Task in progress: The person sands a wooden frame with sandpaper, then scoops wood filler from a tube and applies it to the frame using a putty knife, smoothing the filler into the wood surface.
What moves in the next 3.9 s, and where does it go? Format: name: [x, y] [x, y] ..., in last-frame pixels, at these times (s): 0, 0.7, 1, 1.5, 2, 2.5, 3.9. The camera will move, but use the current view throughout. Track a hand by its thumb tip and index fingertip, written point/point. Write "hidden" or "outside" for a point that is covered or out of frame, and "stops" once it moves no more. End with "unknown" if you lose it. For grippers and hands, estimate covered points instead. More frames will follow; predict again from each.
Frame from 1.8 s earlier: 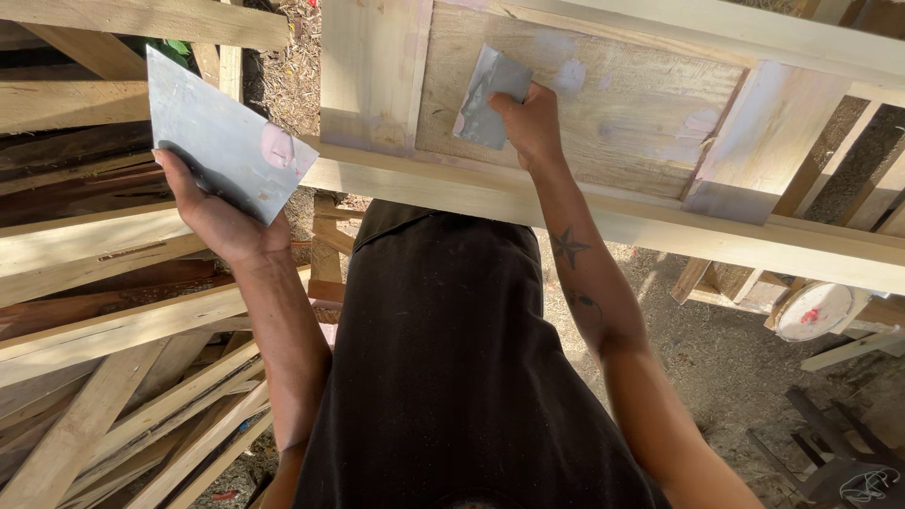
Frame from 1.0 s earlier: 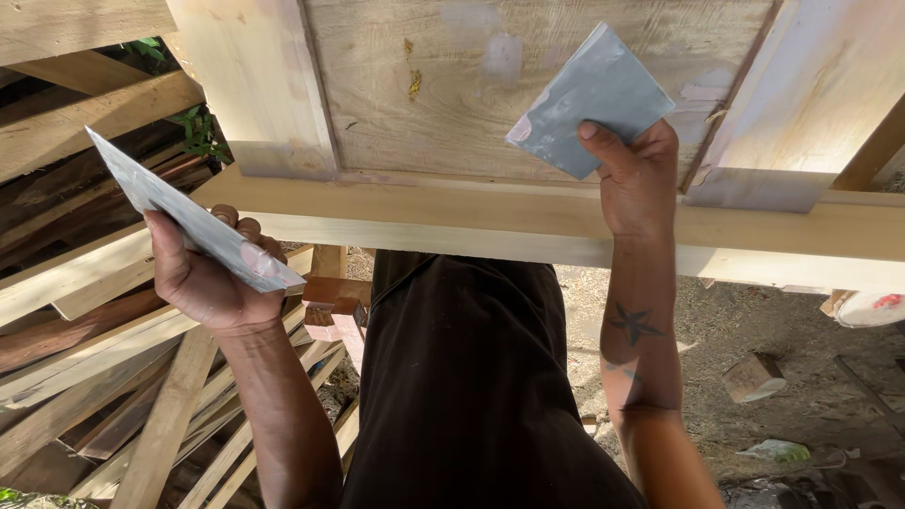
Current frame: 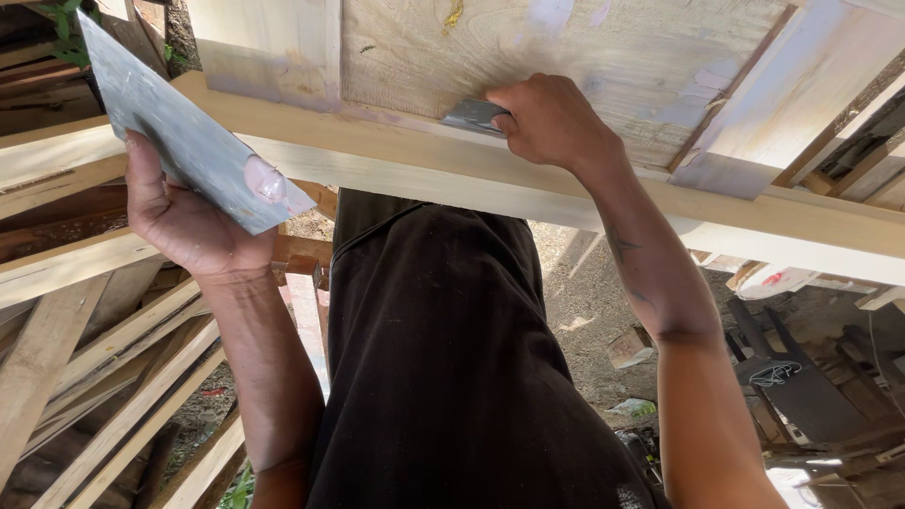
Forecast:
large metal plate with pink filler: [191, 137] [218, 118] [332, 83] [402, 79] [273, 93] [312, 87] [446, 74]
small metal putty scraper: [481, 117] [564, 75] [544, 138] [542, 184] [524, 118] [535, 127] [694, 188]
left hand: [123, 147]/[158, 103] [152, 117]/[181, 79] [283, 76]/[321, 61] [358, 75]/[394, 78] [217, 101]/[243, 60] [264, 90]/[293, 66] [391, 79]/[415, 39]
right hand: [496, 123]/[502, 117] [574, 87]/[563, 60] [570, 132]/[538, 128] [561, 180]/[525, 186] [549, 127]/[535, 108] [563, 132]/[548, 111] [685, 191]/[701, 179]

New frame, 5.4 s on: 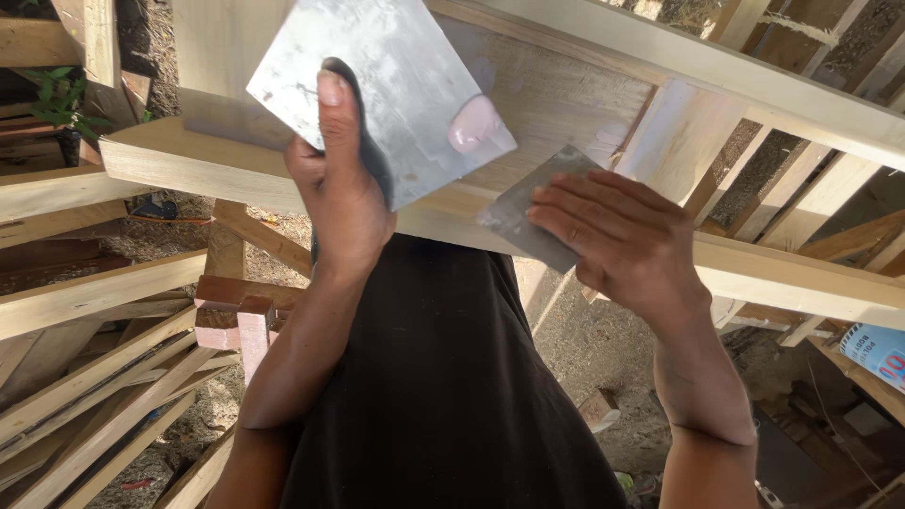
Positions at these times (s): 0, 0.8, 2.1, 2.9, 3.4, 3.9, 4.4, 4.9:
large metal plate with pink filler: [382, 92] [335, 127] [188, 77] outside outside outside hidden hidden
small metal putty scraper: [549, 209] [554, 196] [537, 163] [332, 160] outside outside hidden hidden
left hand: [328, 101]/[369, 99] [291, 119]/[324, 109] [106, 78]/[144, 19] outside outside unknown
right hand: [554, 219]/[537, 216] [571, 202]/[564, 188] [533, 172]/[539, 162] [325, 178]/[331, 165] outside outside unknown

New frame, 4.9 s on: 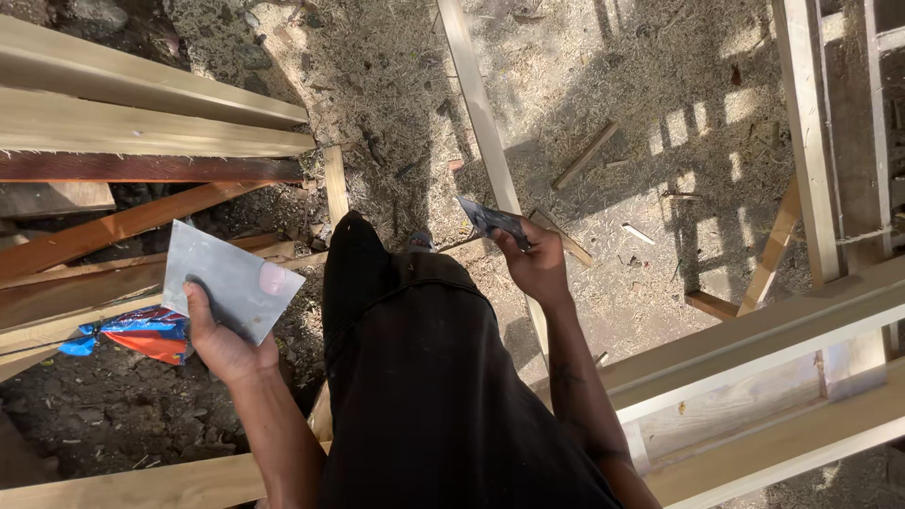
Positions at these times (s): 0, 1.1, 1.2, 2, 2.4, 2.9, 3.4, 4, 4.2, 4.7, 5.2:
large metal plate with pink filler: [229, 280] outside outside outside outside outside outside outside outside outside outside
small metal putty scraper: [493, 222] outside outside outside outside outside outside outside outside outside outside
left hand: [187, 288]/[201, 262] outside outside outside outside outside outside outside outside outside outside
right hand: [493, 233]/[489, 220] outside outside outside outside outside outside outside outside outside outside

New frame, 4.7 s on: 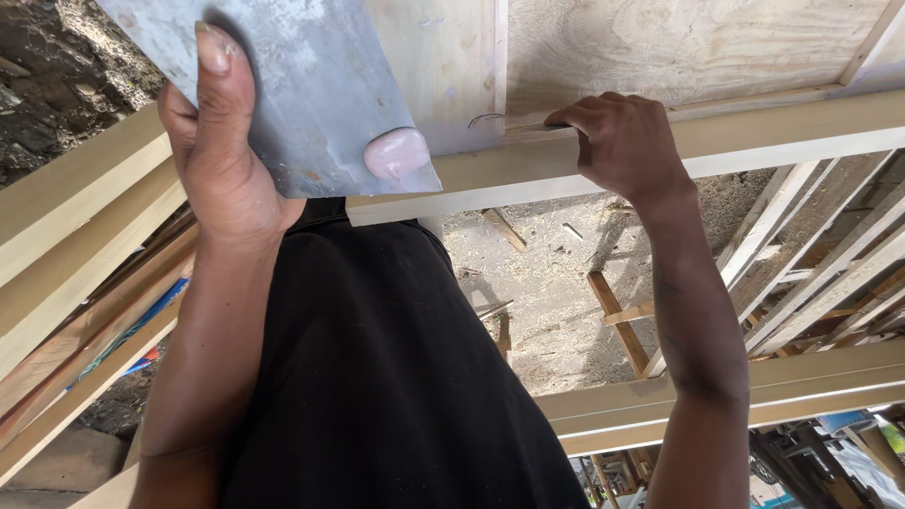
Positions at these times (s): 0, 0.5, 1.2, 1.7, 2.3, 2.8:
large metal plate with pink filler: [290, 78] [267, 71] [290, 76] [280, 71] [334, 78] [348, 55]
small metal putty scraper: [549, 129] [549, 133] [543, 134] [711, 100] [693, 120] [709, 109]
left hand: [212, 60]/[259, 54] [175, 44]/[232, 66] [217, 65]/[264, 71] [224, 70]/[266, 69] [288, 73]/[321, 68] [309, 63]/[334, 52]
right hand: [585, 120]/[553, 122] [588, 130]/[554, 133] [582, 136]/[545, 132] [746, 98]/[713, 97] [739, 124]/[693, 110] [730, 107]/[709, 99]

